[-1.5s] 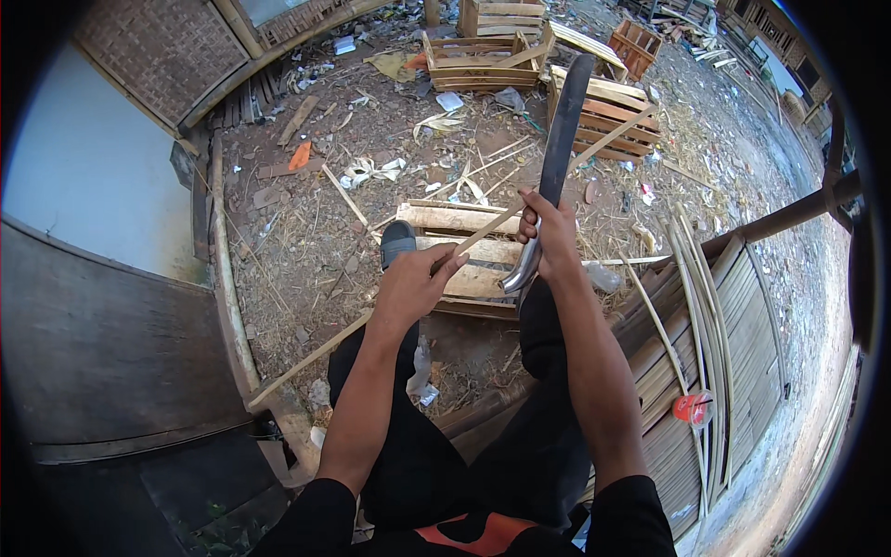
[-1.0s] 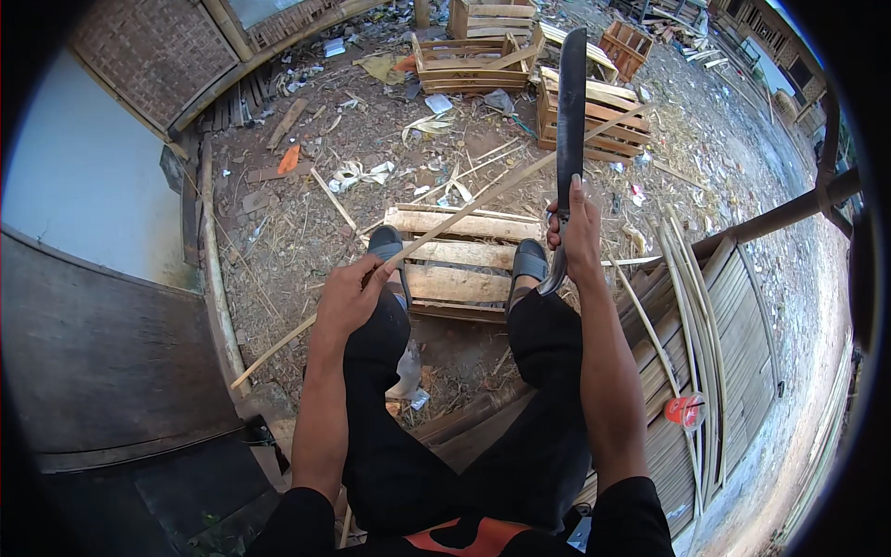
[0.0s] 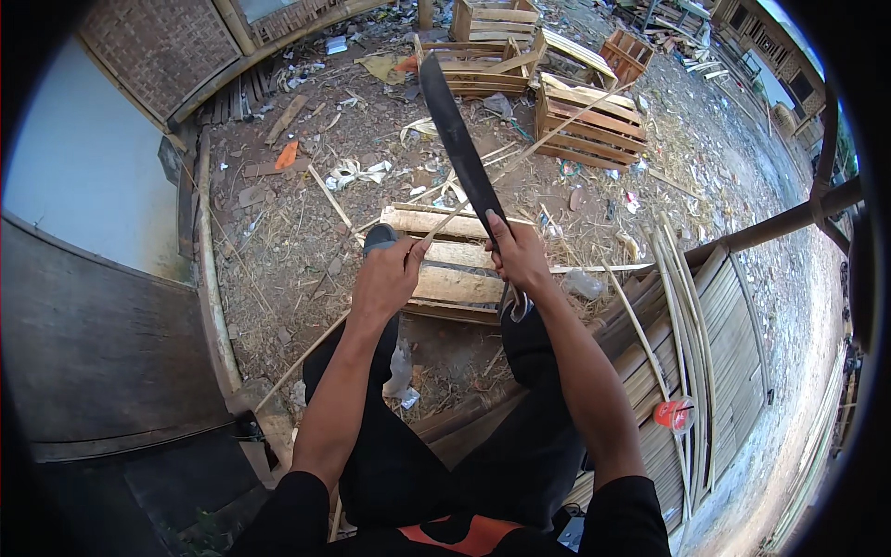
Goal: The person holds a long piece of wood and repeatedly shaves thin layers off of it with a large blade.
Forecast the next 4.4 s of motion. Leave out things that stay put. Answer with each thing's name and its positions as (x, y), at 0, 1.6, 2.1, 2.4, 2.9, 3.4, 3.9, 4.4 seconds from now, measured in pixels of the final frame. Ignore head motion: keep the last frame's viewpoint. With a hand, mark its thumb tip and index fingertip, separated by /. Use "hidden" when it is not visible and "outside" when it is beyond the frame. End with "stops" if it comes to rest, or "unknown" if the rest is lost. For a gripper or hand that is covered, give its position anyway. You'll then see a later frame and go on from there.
large machete: (473, 178) (555, 163) (528, 168) (524, 167) (475, 184) (554, 163) (509, 172) (504, 171)
long thin bamboo strip: (454, 213) (493, 227) (480, 227) (474, 226) (467, 229) (495, 226) (484, 226) (477, 224)
left hand: (425, 242)/(418, 254) (444, 263)/(431, 270) (425, 254)/(418, 256) (427, 254)/(421, 259) (434, 251)/(428, 256) (435, 261)/(427, 263) (425, 256)/(411, 269) (429, 253)/(418, 273)
right hand: (498, 210)/(497, 246) (527, 197)/(532, 217) (543, 196)/(526, 232) (525, 199)/(513, 237) (500, 210)/(494, 250) (530, 198)/(535, 219) (531, 200)/(514, 238) (518, 201)/(510, 239)

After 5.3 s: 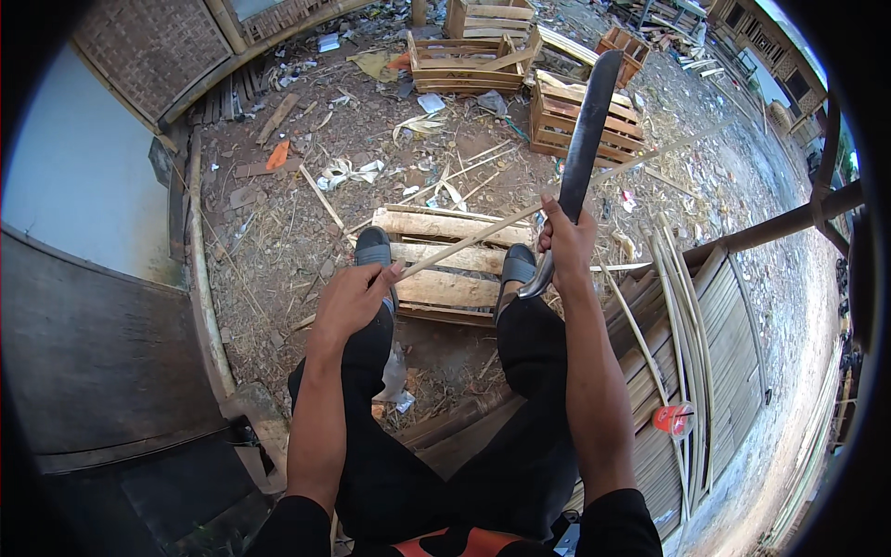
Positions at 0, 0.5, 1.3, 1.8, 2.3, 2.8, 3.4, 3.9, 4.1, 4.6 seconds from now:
large machete: (578, 170) (420, 195) (400, 260) (460, 202) (464, 209) (518, 194) (518, 201) (529, 210) (476, 240) (473, 242)
long thin bamboo strip: (508, 221) (476, 191) (480, 187) (466, 190) (479, 196) (465, 223) (447, 235) (445, 259) (442, 258) (446, 266)
left hand: (399, 266)/(381, 289) (407, 249)/(402, 279) (415, 275)/(406, 290) (399, 283)/(392, 296) (399, 282)/(387, 297) (319, 349)/(306, 356) (296, 390)/(287, 399) stops
right hand: (547, 194)/(551, 213) (478, 239)/(486, 237) (472, 274)/(468, 255) (518, 246)/(521, 238) (519, 252)/(524, 247) (557, 238)/(563, 234) (563, 248)/(566, 241) (572, 251)/(574, 243) (541, 261)/(541, 247) (539, 266)/(540, 254)

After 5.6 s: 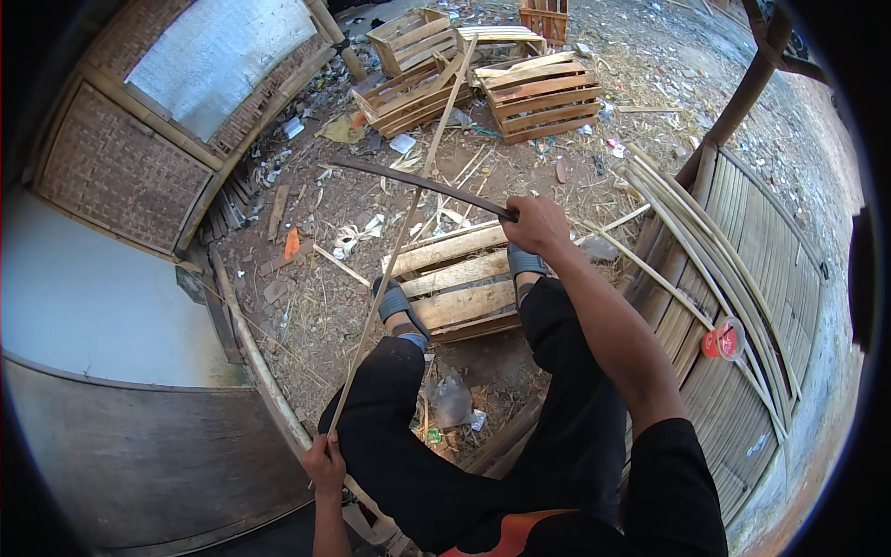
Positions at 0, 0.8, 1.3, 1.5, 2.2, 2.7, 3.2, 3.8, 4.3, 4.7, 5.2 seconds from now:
large machete: (452, 194) (478, 161) (391, 202) (377, 264) (388, 303) (389, 317) (392, 313) (398, 276) (389, 287) (375, 318) (385, 316)
long thin bamboo strip: (390, 267) (420, 269) (394, 268) (404, 284) (399, 291) (403, 324) (387, 333) (389, 344) (385, 349) stops
left hand: (332, 433)/(331, 445) (334, 412)/(326, 404) (386, 315)/(397, 311) (386, 316)/(397, 328) (388, 331)/(398, 349) (389, 338)/(398, 356) (385, 342)/(394, 361) (391, 355)/(397, 376) (384, 364)/(381, 371) (378, 359)/(375, 357) (384, 357)/(383, 357)
right hand: (506, 225)/(510, 217) (435, 236)/(439, 249) (424, 266)/(441, 282) (426, 284)/(462, 280) (421, 309)/(458, 281) (414, 318)/(452, 288) (421, 314)/(457, 290) (431, 279)/(468, 263) (420, 293)/(461, 280) (404, 323)/(442, 297) (416, 319)/(446, 287)

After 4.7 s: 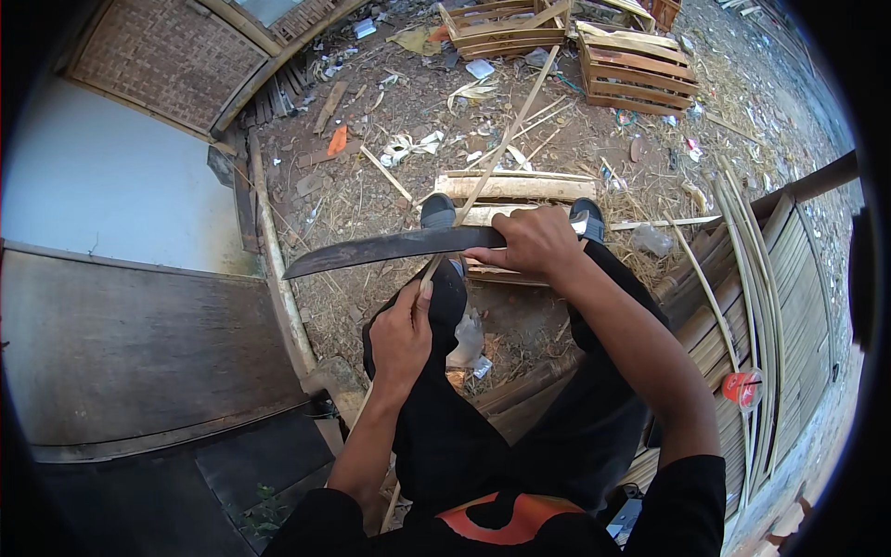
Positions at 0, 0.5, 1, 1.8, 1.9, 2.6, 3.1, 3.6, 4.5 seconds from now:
large machete: (434, 241) (444, 242) (513, 141) (452, 174) (449, 173) (450, 218) (521, 137) (497, 175) (496, 176)
long thin bamboo strip: (427, 278) (431, 285) (408, 309) (459, 209) (459, 212) (451, 262) (440, 283) (451, 263) (457, 278)
left hand: (426, 289)/(422, 285) (434, 289)/(430, 287) (417, 312)/(420, 311) (449, 226)/(455, 246) (450, 229)/(457, 250) (443, 281)/(447, 306) (433, 298)/(439, 323) (445, 275)/(449, 298) (452, 288)/(455, 314)
right hand: (467, 257)/(513, 239) (480, 254)/(519, 229) (543, 183)/(575, 194) (497, 200)/(533, 188) (494, 202)/(531, 187) (494, 242)/(532, 221) (555, 180)/(587, 191) (540, 196)/(572, 207) (529, 197)/(560, 200)

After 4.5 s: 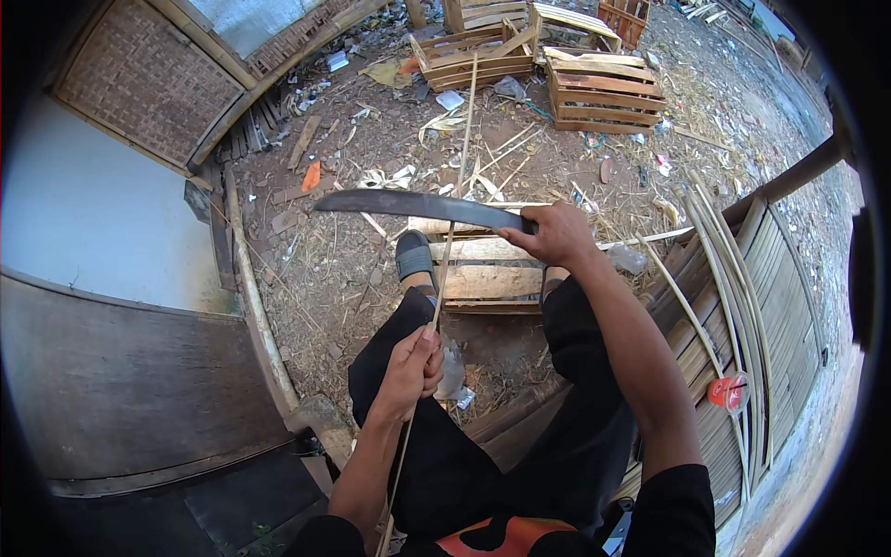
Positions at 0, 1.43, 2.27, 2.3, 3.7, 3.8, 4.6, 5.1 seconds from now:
large machete: (469, 213) (448, 178) (454, 265) (454, 261) (558, 166) (558, 176) (594, 149) (591, 149)
long thin bamboo strip: (436, 317) (460, 263) (453, 292) (453, 291) (484, 313) (479, 317) (482, 321) (460, 280)
left hand: (431, 329)/(436, 353) (459, 263)/(467, 286) (453, 283)/(449, 315) (454, 283)/(450, 315) (478, 310)/(471, 341) (476, 312)/(467, 343) (478, 314)/(468, 347) (462, 274)/(474, 296)
right hand: (503, 232)/(534, 232) (494, 227)/(512, 248) (495, 274)/(531, 254) (497, 273)/(533, 253) (587, 202)/(606, 225) (591, 204)/(610, 226) (611, 195)/(623, 224) (603, 172)/(601, 214)

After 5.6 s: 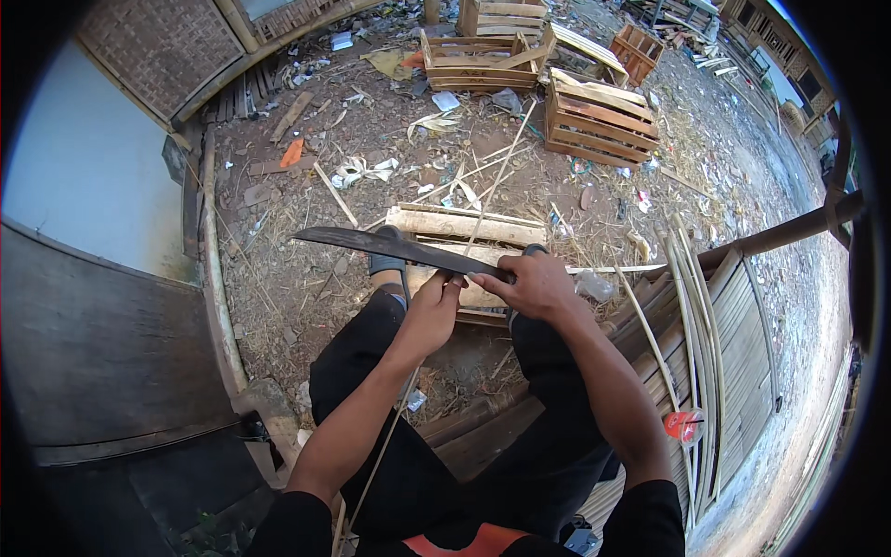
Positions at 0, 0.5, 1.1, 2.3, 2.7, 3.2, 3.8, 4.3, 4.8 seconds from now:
large machete: (439, 259) (473, 224) (461, 236) (463, 250) (503, 217) (515, 210) (529, 212) (543, 203) (555, 202)
long thin bamboo strip: (443, 295) (444, 307) (434, 306) (444, 317) (449, 327) (457, 328) (459, 335) stops
left hand: (459, 278)/(468, 286) (452, 296)/(451, 299) (446, 294)/(445, 300) (452, 311)/(449, 313) (458, 319)/(457, 323) (466, 322)/(465, 324) (469, 328)/(466, 332) (469, 330)/(467, 334) (470, 335)/(468, 339)
right hand: (477, 279)/(511, 281) (502, 256)/(528, 266) (498, 263)/(528, 269) (505, 265)/(534, 267) (537, 246)/(560, 260) (548, 241)/(571, 258) (560, 238)/(580, 258) (568, 234)/(586, 255) (579, 233)/(597, 259)

